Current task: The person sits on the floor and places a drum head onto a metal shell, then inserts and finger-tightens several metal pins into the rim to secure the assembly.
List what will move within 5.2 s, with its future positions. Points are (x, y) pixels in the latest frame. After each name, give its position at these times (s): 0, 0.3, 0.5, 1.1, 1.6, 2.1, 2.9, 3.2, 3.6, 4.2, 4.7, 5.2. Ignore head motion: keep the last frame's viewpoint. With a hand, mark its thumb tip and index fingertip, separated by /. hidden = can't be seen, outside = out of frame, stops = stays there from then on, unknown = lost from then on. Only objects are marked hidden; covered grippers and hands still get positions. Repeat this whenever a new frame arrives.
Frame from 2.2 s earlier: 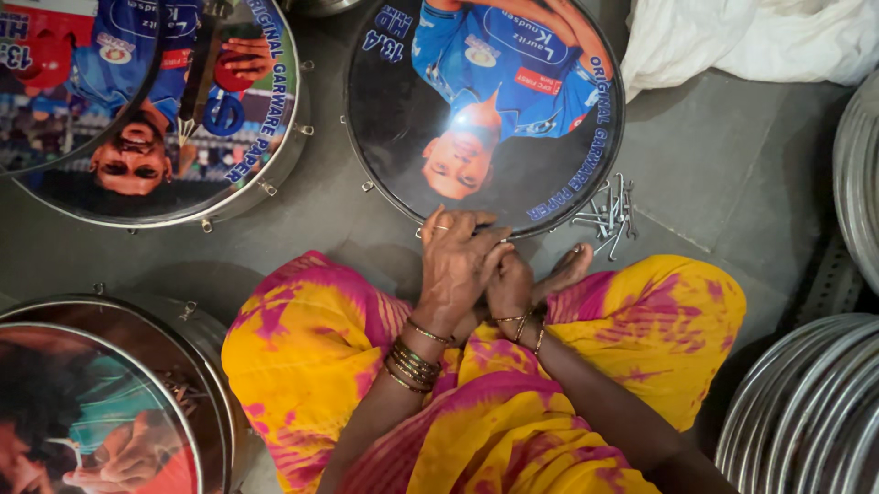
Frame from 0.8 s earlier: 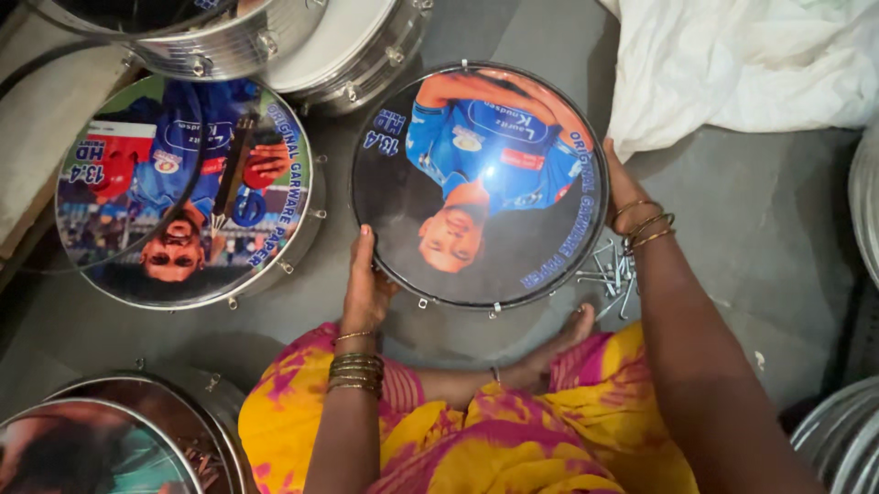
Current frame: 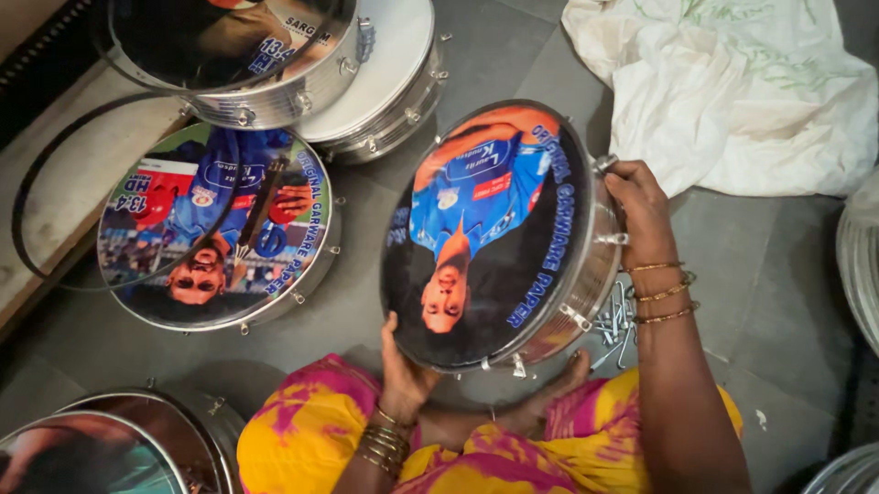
steel drum with printed cricketer head: (497, 236) (505, 245) (495, 254) (458, 260) (432, 224) (442, 245) (456, 219) (444, 227) (435, 262) (422, 272) (422, 289) (420, 288)
metal hook pin: hidden hidden hidden hidden hidden hidden (617, 319) (617, 309) (666, 272) (540, 306) (397, 319) (381, 303)
left hand: (389, 313)/(428, 297) (419, 340)/(465, 326) (415, 348)/(465, 332) (366, 334)/(391, 318) (500, 312)/(366, 235) (486, 307)/(352, 237) (473, 317)/(380, 250) (477, 305)/(361, 243) (467, 313)/(359, 248) (441, 309)/(397, 259) (443, 326)/(345, 253) (445, 324)/(342, 248)
right hand: (612, 182)/(605, 176) (589, 187)/(579, 166) (561, 192)/(551, 165) (500, 191)/(494, 160) (455, 196)/(455, 164) (573, 263)/(570, 250) (617, 322)/(628, 319) (615, 317)/(617, 312) (648, 280)/(643, 274) (550, 311)/(533, 302) (383, 301)/(380, 278) (376, 299)/(368, 282)

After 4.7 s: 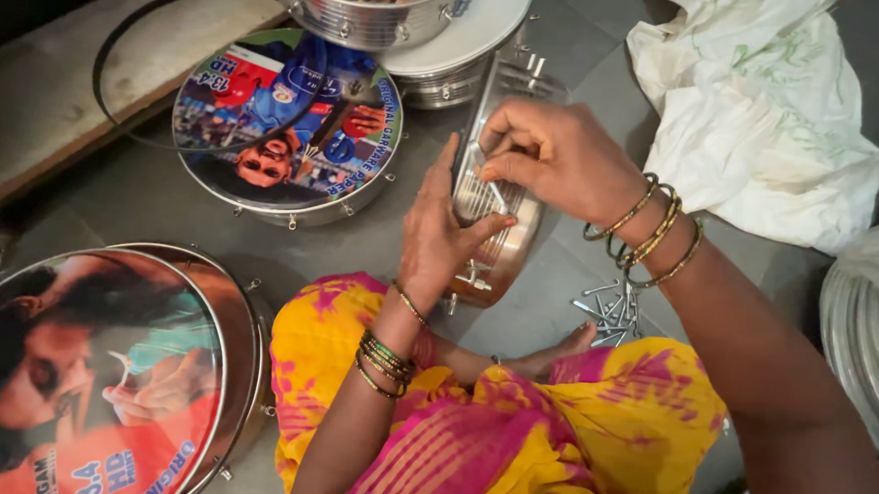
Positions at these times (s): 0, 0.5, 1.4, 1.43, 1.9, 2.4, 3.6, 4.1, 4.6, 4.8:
steel drum with printed cricketer head: (505, 185) (505, 184) (509, 182) (509, 183) (516, 166) (530, 157) (535, 169) (529, 166) stops
metal hook pin: (494, 191) (477, 180) (488, 192) (487, 191) (503, 198) (508, 188) (526, 195) (508, 195) (503, 186) (504, 187)
small metal nut: hidden hidden hidden hidden hidden hidden (594, 195) (555, 193) stops
left hand: (512, 226)/(448, 135) (515, 224)/(445, 131) (516, 224)/(458, 131) (516, 224)/(458, 131) (513, 213)/(497, 147) (514, 202)/(515, 162) (528, 211)/(532, 171) (520, 213)/(463, 123) (507, 204)/(445, 164) (497, 198)/(460, 171)
right hand: (489, 170)/(491, 150) (475, 174)/(470, 159) (482, 187)/(491, 176) (482, 187)/(490, 175) (579, 169)/(584, 166) (641, 286)/(638, 283) (587, 208)/(591, 193) (550, 207)/(554, 184) stops

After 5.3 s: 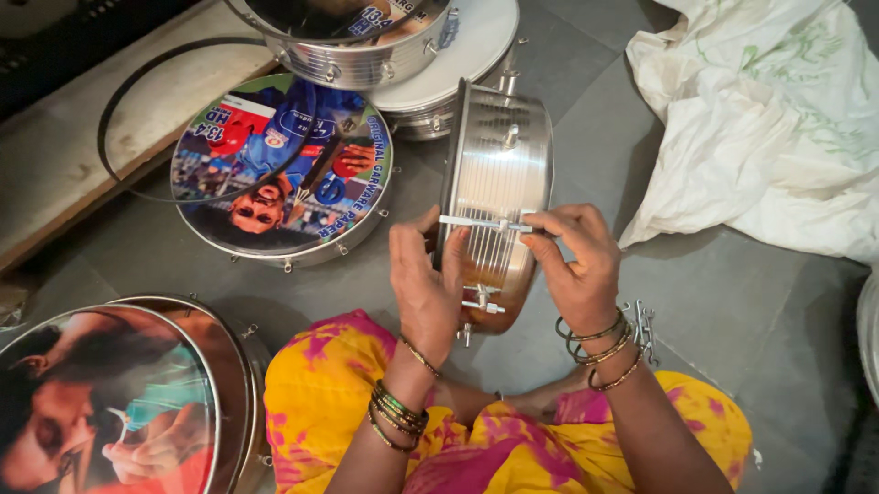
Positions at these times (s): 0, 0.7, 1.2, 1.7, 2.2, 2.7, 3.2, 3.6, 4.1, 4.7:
metal hook pin: (481, 222) (480, 224) (479, 224) (477, 223) (476, 224) (480, 226) (489, 226) (498, 233) (498, 227) (488, 227)
right hand: (527, 238)/(532, 217) (529, 229)/(529, 219) (525, 231)/(526, 218) (521, 230)/(524, 218) (522, 233)/(526, 216) (521, 231)/(530, 218) (552, 195)/(580, 157) (550, 192)/(582, 156) (536, 240)/(543, 226) (531, 237)/(532, 227)

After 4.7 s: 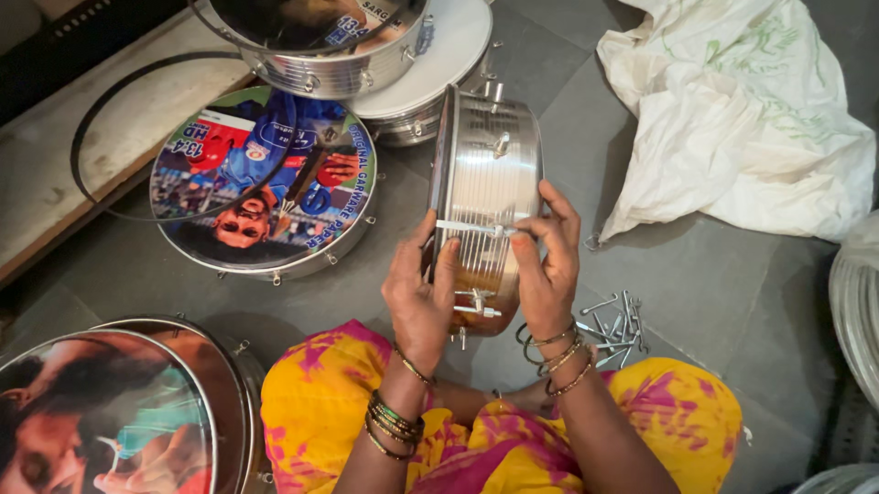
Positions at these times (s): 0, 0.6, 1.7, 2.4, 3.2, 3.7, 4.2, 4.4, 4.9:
right hand: (517, 235)/(517, 226) (516, 243)/(520, 229) (513, 245)/(519, 233) (504, 246)/(514, 232) (507, 238)/(512, 225) (502, 236)/(504, 225) stops

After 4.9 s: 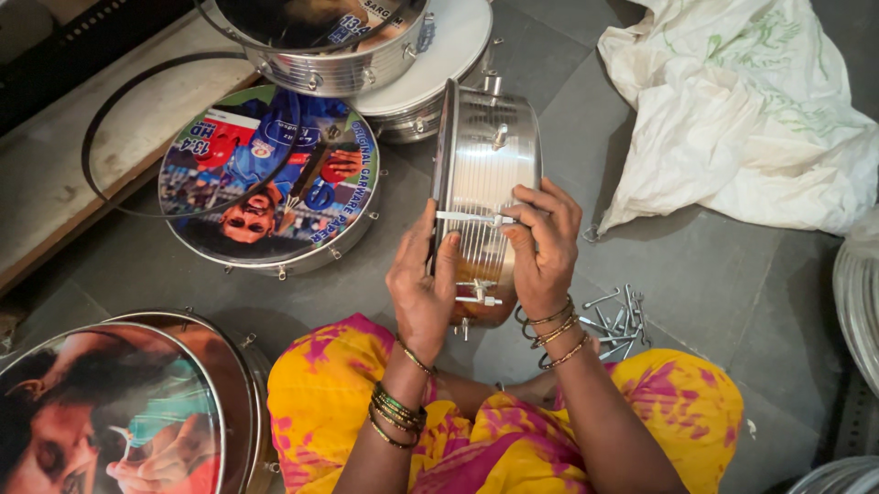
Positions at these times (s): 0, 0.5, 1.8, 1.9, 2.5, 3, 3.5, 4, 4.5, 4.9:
steel drum with printed cricketer head: (486, 202) (493, 202) (518, 177) (513, 177) (503, 207) (499, 229) (488, 232) (487, 231) (477, 230) (480, 228)
metal hook pin: (474, 217) (489, 216) (473, 273) stops
small metal nut: (507, 220) (517, 220) (485, 277) stops
metal hook pin: hidden hidden (594, 323) (592, 324) (634, 233) (550, 203) (546, 194) (516, 188) (515, 180) (493, 194)
left hand: (451, 235)/(430, 201) (453, 207)/(423, 168) (482, 157)/(472, 131) (474, 161)/(463, 133) (465, 185)/(454, 152) (462, 204)/(451, 168) (455, 207)/(443, 171) (458, 212)/(446, 172) (441, 211)/(427, 172) (446, 209)/(433, 170)
right hand: (504, 223)/(508, 214) (518, 227)/(520, 215) (598, 324)/(598, 314) (594, 330)/(594, 318) (641, 252)/(633, 245) (578, 197)/(581, 185) (563, 194)/(560, 179) (519, 167)/(514, 155) (553, 166)/(541, 153) (527, 208)/(533, 193)

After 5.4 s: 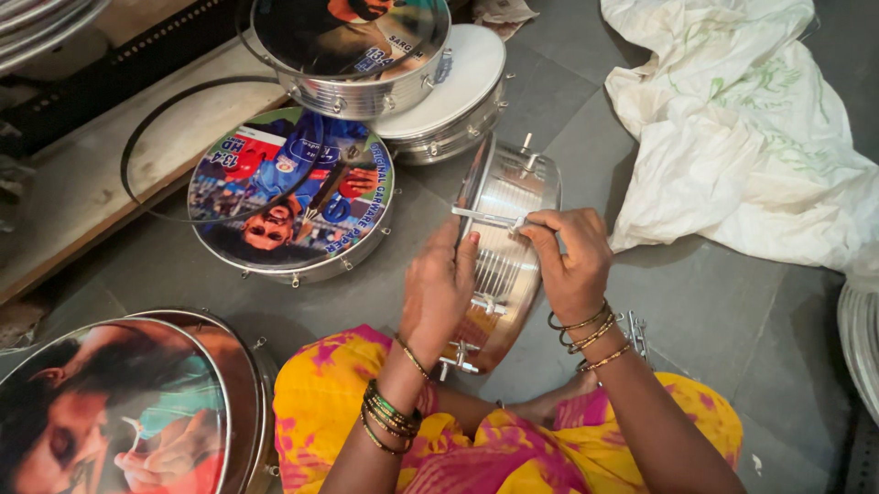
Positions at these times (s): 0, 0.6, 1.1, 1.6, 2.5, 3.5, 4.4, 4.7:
metal hook pin: (489, 218) (495, 214) (500, 203) (503, 209) (496, 205) (500, 210) (490, 201) (485, 204)
left hand: (469, 236)/(463, 213) (467, 229)/(448, 181) (470, 221)/(455, 180) (473, 226)/(459, 182) (467, 227)/(451, 184) (471, 232)/(456, 187) (466, 227)/(447, 185) (462, 231)/(442, 187)
right hand: (529, 226)/(536, 221) (524, 232)/(537, 217) (527, 227)/(542, 215) (564, 227)/(553, 205) (554, 241)/(543, 203) (524, 226)/(535, 214) (516, 217)/(524, 204) (514, 218)/(520, 204)

